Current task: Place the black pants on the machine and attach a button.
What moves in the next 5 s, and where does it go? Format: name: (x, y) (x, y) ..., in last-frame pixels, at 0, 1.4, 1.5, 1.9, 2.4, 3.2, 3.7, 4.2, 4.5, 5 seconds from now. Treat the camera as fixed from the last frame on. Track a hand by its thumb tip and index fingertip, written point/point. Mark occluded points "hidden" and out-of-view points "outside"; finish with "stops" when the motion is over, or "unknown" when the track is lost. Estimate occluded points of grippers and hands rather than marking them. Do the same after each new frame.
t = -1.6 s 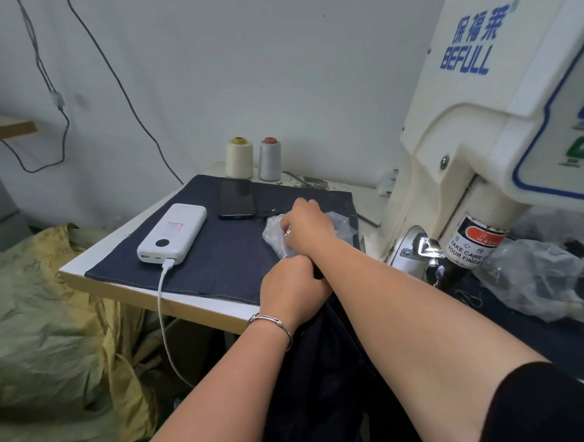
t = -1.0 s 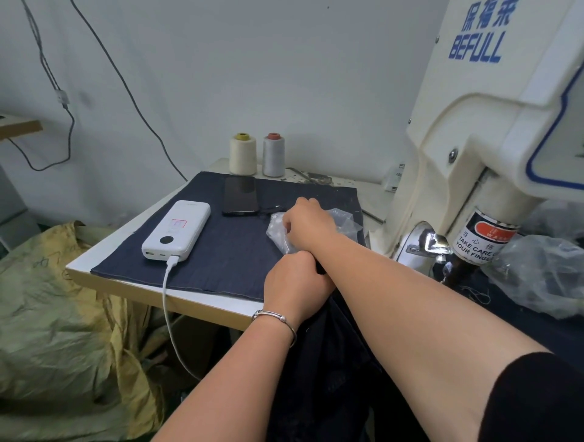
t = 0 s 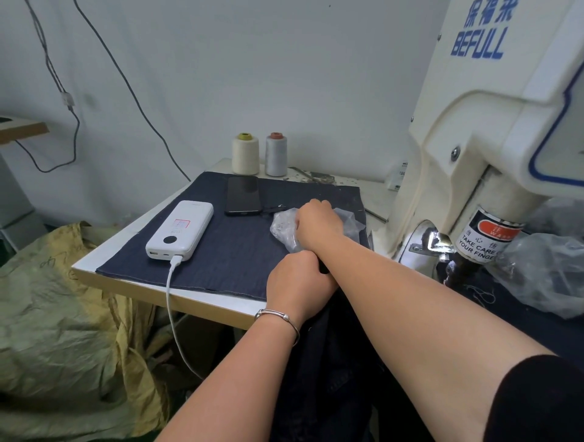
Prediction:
black pants: (328, 374) (323, 346) (320, 344) (320, 347) (321, 344) (324, 350) (326, 352) (318, 359) (385, 427) outside
small metal button cap: hidden hidden hidden (525, 337) (517, 335) (451, 295) (438, 299) (442, 303) stops
left hand: (326, 265)/(318, 279) (335, 260)/(324, 280) (335, 260)/(325, 279) (334, 259)/(317, 281) (333, 259)/(315, 282) (335, 258)/(311, 278) (335, 258)/(311, 278) (341, 264)/(331, 280) (426, 331)/(393, 348) outside
right hand: (306, 222)/(301, 215) (529, 320)/(541, 334) (522, 324)/(540, 337) (521, 339)/(523, 337) (512, 330)/(519, 336) (449, 296)/(454, 301) (440, 298)/(442, 298) (494, 320)/(495, 322) (491, 436)/(489, 374) outside

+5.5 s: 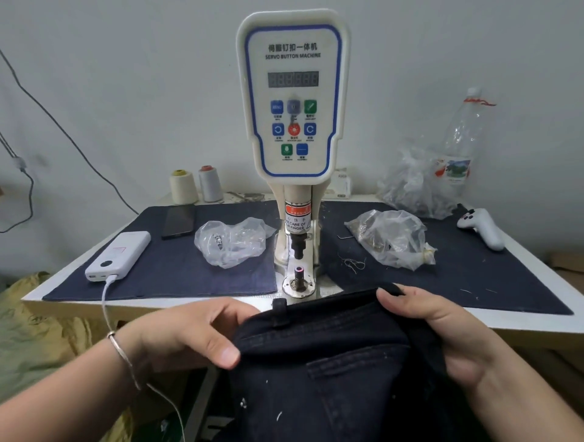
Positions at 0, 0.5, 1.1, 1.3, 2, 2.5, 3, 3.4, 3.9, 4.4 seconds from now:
black pants: (338, 369) (316, 351) (316, 344) (312, 357) (314, 336) stops
left hand: (247, 367)/(279, 362) (272, 293)/(284, 306) (270, 361)/(293, 339) (270, 333)/(292, 319) (275, 250)/(257, 267) (277, 256)/(252, 278) (276, 258)/(256, 282) stops
right hand: (380, 316)/(343, 304) (354, 316)/(340, 320) (318, 296)/(310, 301) (352, 353)/(332, 343) (330, 255)/(327, 259) (330, 262)/(339, 273) (336, 266)/(341, 276) (335, 272)/(349, 283) stops

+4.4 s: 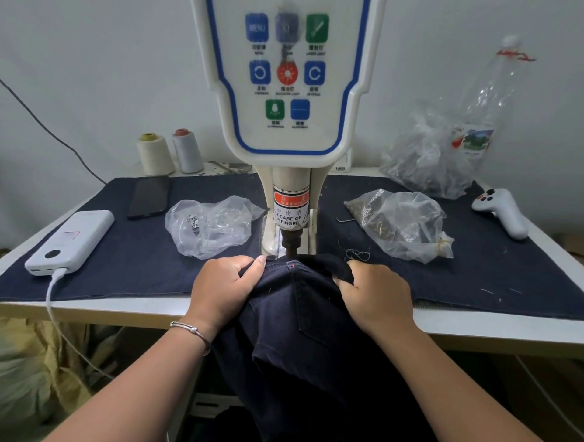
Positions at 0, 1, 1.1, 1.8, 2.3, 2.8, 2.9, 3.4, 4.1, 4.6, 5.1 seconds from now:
black pants: (310, 346) (297, 359) (295, 363) (256, 427) (294, 411) (149, 351) (170, 342) (200, 337) (210, 345) stops
small metal rivet: hidden hidden hidden hidden hidden hidden hidden hidden (410, 221) (310, 261) (291, 262)
left hand: (262, 257)/(240, 282) (251, 233)/(230, 262) (250, 239)/(237, 265) (186, 382)/(257, 317) (195, 414)/(218, 383) (144, 265)/(122, 258) (178, 256)/(165, 255) (213, 275)/(198, 276) (201, 278)/(192, 271) stops
right hand: (337, 269)/(352, 282) (321, 266)/(315, 276) (320, 285)/(312, 297) (290, 353)/(249, 317) (317, 299)/(324, 274) (411, 238)/(396, 235) (399, 237)/(401, 231) (398, 239)/(402, 230) (412, 223)/(407, 222) (314, 261)/(311, 260) (292, 262)/(294, 256)

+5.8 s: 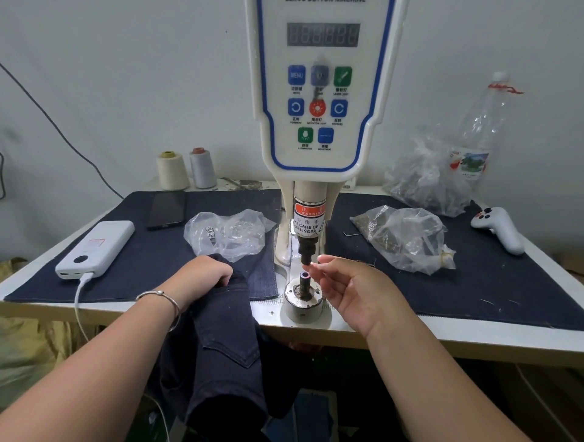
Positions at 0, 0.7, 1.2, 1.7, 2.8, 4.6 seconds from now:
black pants: (228, 351) (229, 349) (229, 348) (224, 347) (229, 351) (219, 364)
left hand: (222, 284)/(210, 278) (218, 283)/(210, 279) (220, 284)/(209, 278) (219, 283)/(208, 277) (225, 268)/(226, 274) (219, 261)/(220, 265)
right hand: (316, 271)/(314, 263) (317, 274)/(314, 264) (320, 271)/(316, 260) (272, 312)/(273, 300) (211, 227)/(208, 226) (208, 253)/(210, 258)

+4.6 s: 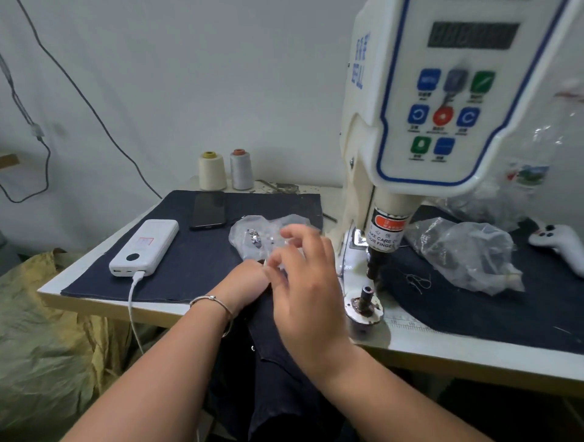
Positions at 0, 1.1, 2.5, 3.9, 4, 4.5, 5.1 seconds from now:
black pants: (278, 378) (273, 355) (275, 361) stops
small metal button cap: (265, 263) hidden (438, 297) (371, 287) stops
left hand: (277, 269)/(277, 273) (268, 291)/(263, 287) (269, 291)/(265, 286) (267, 289)/(262, 283) stops
right hand: (276, 262)/(277, 267) (461, 285)/(455, 285) (439, 294)/(438, 288) (367, 286)/(376, 285) (367, 285)/(376, 285) (367, 283)/(384, 286) (390, 281)/(388, 281)

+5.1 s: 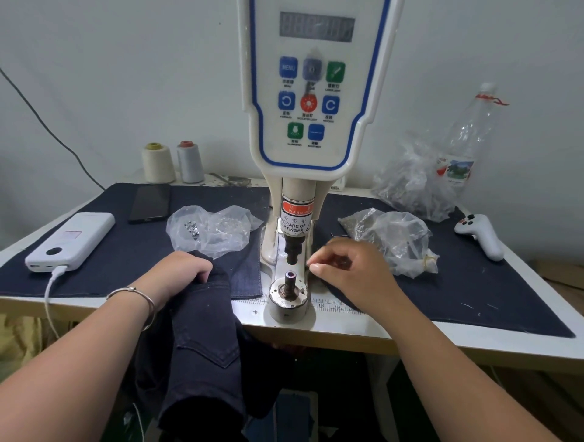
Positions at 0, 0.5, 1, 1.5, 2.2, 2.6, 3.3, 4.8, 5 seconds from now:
black pants: (205, 351) (187, 426) outside (304, 413) (284, 339) (279, 347) (280, 346) (283, 348) (284, 353)
left hand: (201, 280)/(189, 271) (191, 350)/(209, 359) (268, 383)/(288, 407) (243, 378)/(271, 357) (271, 259)/(267, 274) (265, 258)/(241, 292) (268, 268)/(251, 286) (269, 274)/(241, 289) (271, 273)/(247, 288)
right hand: (311, 265)/(308, 266) (251, 415)/(253, 285) outside/(262, 381) (339, 373)/(322, 358) (313, 256)/(312, 257) (298, 255)/(307, 278) (302, 262)/(314, 267) (326, 262)/(330, 273) (325, 261)/(331, 273)

